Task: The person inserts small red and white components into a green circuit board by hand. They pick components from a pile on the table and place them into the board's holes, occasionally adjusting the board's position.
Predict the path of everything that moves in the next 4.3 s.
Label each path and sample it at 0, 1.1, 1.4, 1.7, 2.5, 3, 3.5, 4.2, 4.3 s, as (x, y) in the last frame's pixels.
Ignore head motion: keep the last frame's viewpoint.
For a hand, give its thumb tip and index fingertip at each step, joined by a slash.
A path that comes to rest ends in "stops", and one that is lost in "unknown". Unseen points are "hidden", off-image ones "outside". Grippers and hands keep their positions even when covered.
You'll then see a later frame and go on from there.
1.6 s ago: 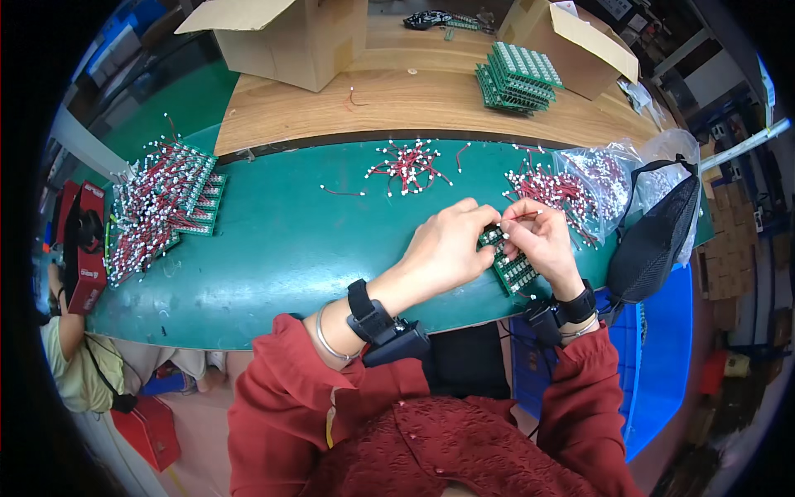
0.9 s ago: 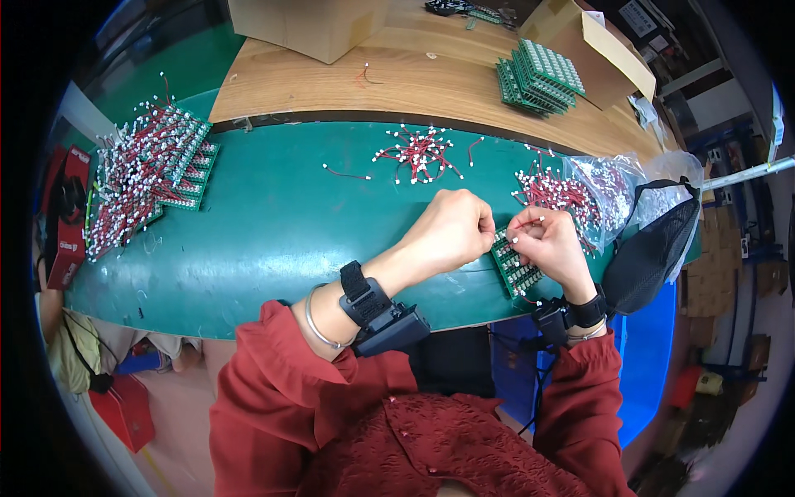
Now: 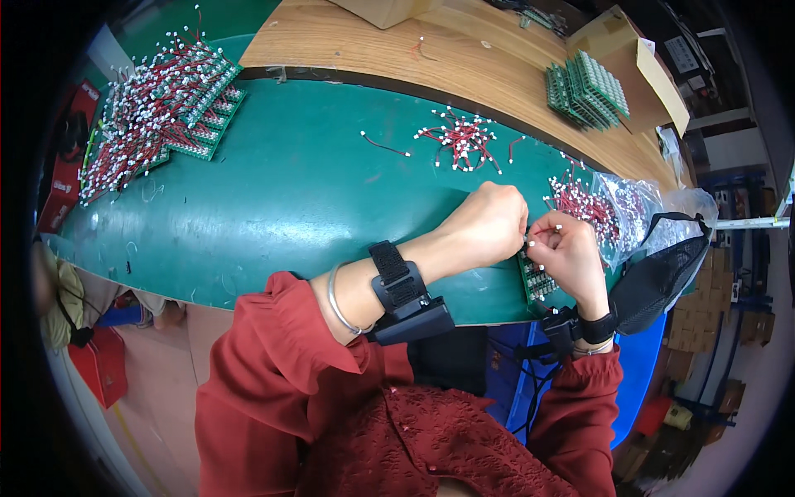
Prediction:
green circuit board: (539, 276) (535, 261) (533, 259) (532, 258) (533, 263) (530, 262) (531, 267) stops
red wire with white plugs: (542, 234) (506, 228) (498, 224) (497, 224) hidden hidden hidden hidden hidden
red wire with white plugs: hidden (593, 260) (582, 253) (576, 249) (556, 233) (549, 227) (537, 235) stops
left hand: (513, 237)/(512, 237) (504, 237)/(517, 233) (501, 233)/(508, 230) (502, 231)/(509, 230) (528, 240)/(529, 231) (516, 227)/(515, 219) (511, 235)/(507, 232) stops
right hand: (530, 243)/(533, 236) (593, 277)/(593, 273) (585, 267)/(587, 265) (586, 273)/(585, 265) (545, 235)/(543, 230) (537, 232)/(540, 228) (525, 238)/(527, 234) (532, 240)/(533, 235) (532, 240)/(533, 235)

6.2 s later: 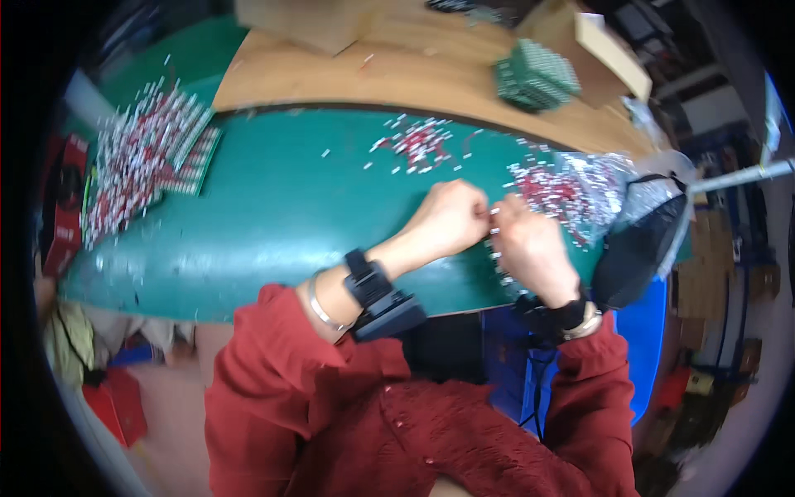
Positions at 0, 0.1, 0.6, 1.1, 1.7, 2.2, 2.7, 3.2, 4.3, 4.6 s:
clear plastic bag of wires: (596, 189) (596, 189) (600, 183) (612, 187) (577, 165) (579, 178) (585, 170) (591, 169) (584, 177) (586, 175)
bunch of red wires with white plugs: (602, 189) (602, 189) (602, 189) (602, 189) (602, 189) (599, 183) (590, 177) (587, 171) (577, 190) (571, 188)
left hand: (484, 219)/(476, 221) (477, 219)/(474, 221) (517, 198)/(518, 194) (562, 194)/(574, 189) (560, 199)/(559, 160) (571, 205)/(576, 150) (587, 178)/(584, 149) (593, 168)/(575, 150) (568, 183)/(566, 175) (552, 171)/(550, 172)
right hand: (497, 230)/(502, 225) (497, 228)/(503, 225) (595, 212)/(602, 218) (607, 208)/(608, 207) (591, 167)/(588, 165) (608, 170)/(605, 169) (617, 147)/(616, 150) (622, 147)/(624, 148) (609, 146)/(610, 142) (625, 153)/(626, 149)

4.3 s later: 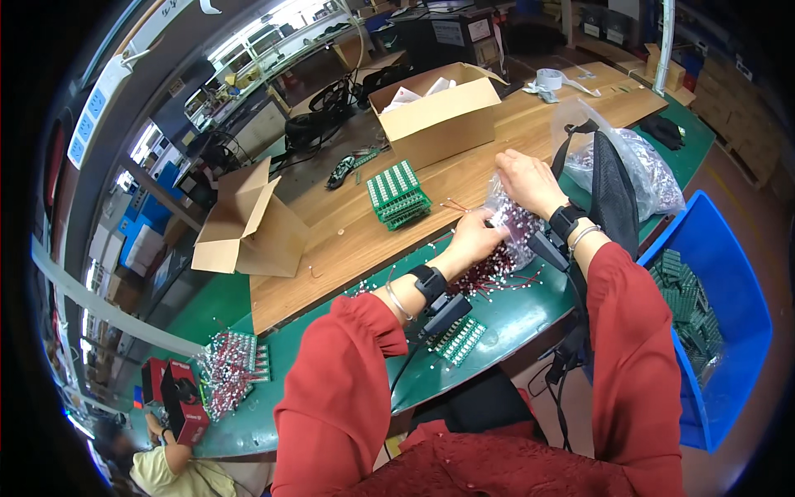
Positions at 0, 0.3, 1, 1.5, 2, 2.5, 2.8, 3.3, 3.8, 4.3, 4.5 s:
clear plastic bag of wires: (514, 214) (519, 209) (523, 194) stops
red wire with white plugs: hidden hidden hidden hidden hidden (533, 280) (529, 283) (519, 274) (500, 263) (475, 289) (464, 299)
left hand: (504, 233)/(503, 224) (483, 236)/(484, 237) (518, 239)/(476, 209) (507, 253)/(499, 214) (460, 226)/(460, 218) (392, 354)/(389, 309) (442, 343)/(441, 315) (441, 330)/(443, 326) (442, 333)/(443, 329) (449, 324)/(449, 315) (453, 326)/(453, 316)
right hand: (507, 171)/(506, 167) (530, 157)/(529, 153) (542, 223)/(544, 224) (549, 204)/(549, 207) (538, 241)/(536, 239) (563, 279)/(557, 276) (549, 280)/(552, 279) (530, 276)/(530, 272) (497, 269)/(490, 265) (473, 299)/(469, 298) (463, 313)/(458, 311)

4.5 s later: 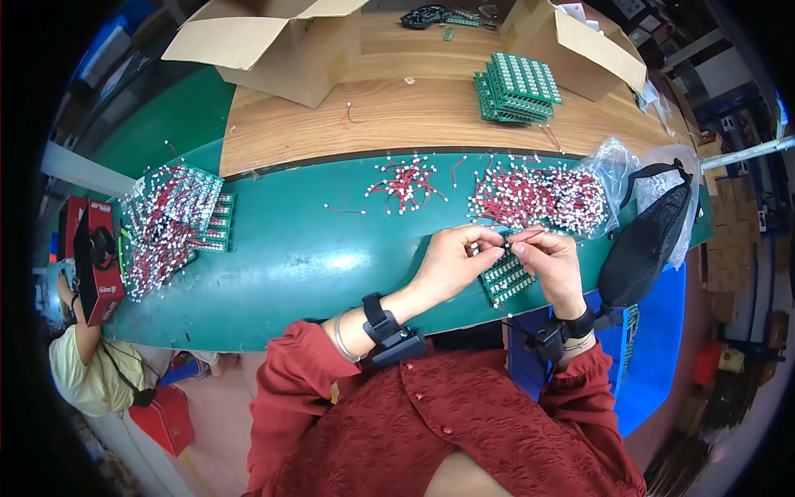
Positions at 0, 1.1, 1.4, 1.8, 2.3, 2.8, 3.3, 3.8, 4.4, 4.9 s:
red wire with white plugs: (523, 235) (513, 244) (511, 244) (509, 245) (506, 246) (479, 252) hidden hidden hidden hidden
red wire with white plugs: hidden hidden hidden hidden hidden hidden hidden (552, 229) (550, 230) (519, 246)
left hand: (496, 255)/(498, 244) (482, 258)/(481, 253) (483, 259)/(482, 254) (485, 258)/(484, 253) (486, 258)/(483, 254) (478, 255)/(477, 251) (479, 258)/(478, 256) (479, 257)/(477, 254) (480, 258)/(478, 255) (484, 272)/(497, 258)
right hand: (515, 248)/(511, 244) (506, 254)/(508, 250) (505, 254)/(508, 249) (506, 251)/(509, 247) (505, 252)/(508, 248) (498, 256)/(499, 254) (537, 219)/(538, 216) (560, 234)/(560, 228) (547, 234)/(545, 230) (513, 249)/(513, 242)

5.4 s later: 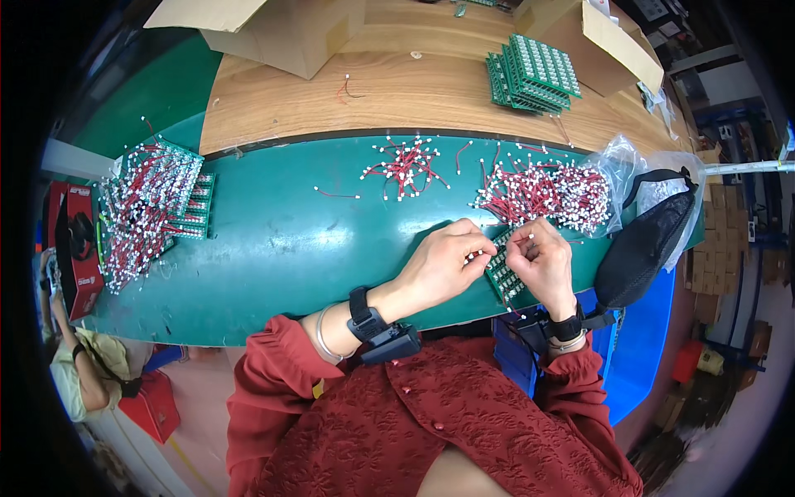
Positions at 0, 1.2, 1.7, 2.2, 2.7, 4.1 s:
red wire with white plugs: (517, 241) (504, 243) (515, 235) (515, 240) (487, 252) hidden
right hand: (511, 244)/(516, 240) (504, 246)/(510, 242) (510, 245)/(513, 241) (510, 247)/(513, 243) (502, 253)/(503, 251) (547, 212)/(554, 209)

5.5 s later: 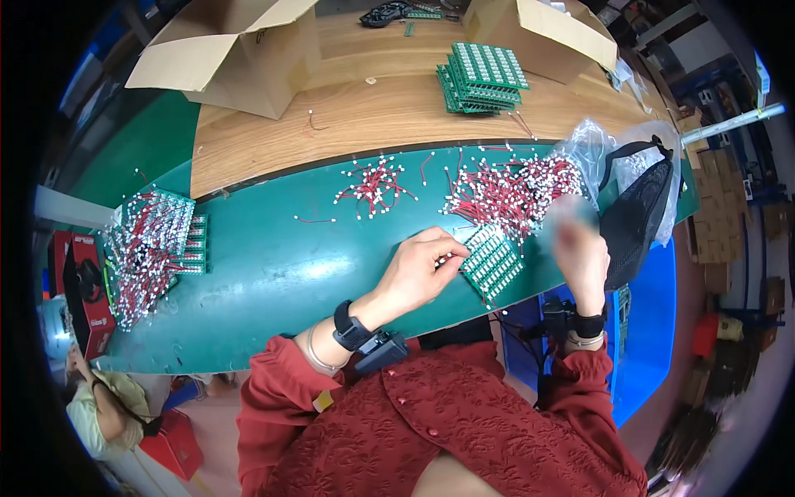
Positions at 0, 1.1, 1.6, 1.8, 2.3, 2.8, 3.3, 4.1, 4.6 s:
red wire with white plugs: hidden (503, 241) (500, 240) (499, 238) (461, 258) hidden hidden hidden hidden
red wire with white plugs: hidden hidden hidden hidden hidden (542, 221) (537, 229) (566, 237) (522, 237)
right hand: (559, 238)/(558, 234) (497, 246)/(496, 240) (494, 245)/(495, 240) (492, 244)/(493, 239) (483, 253)/(484, 250) (545, 221)/(545, 216) (541, 235)/(543, 227) (576, 242)/(578, 242) (512, 245)/(509, 240)

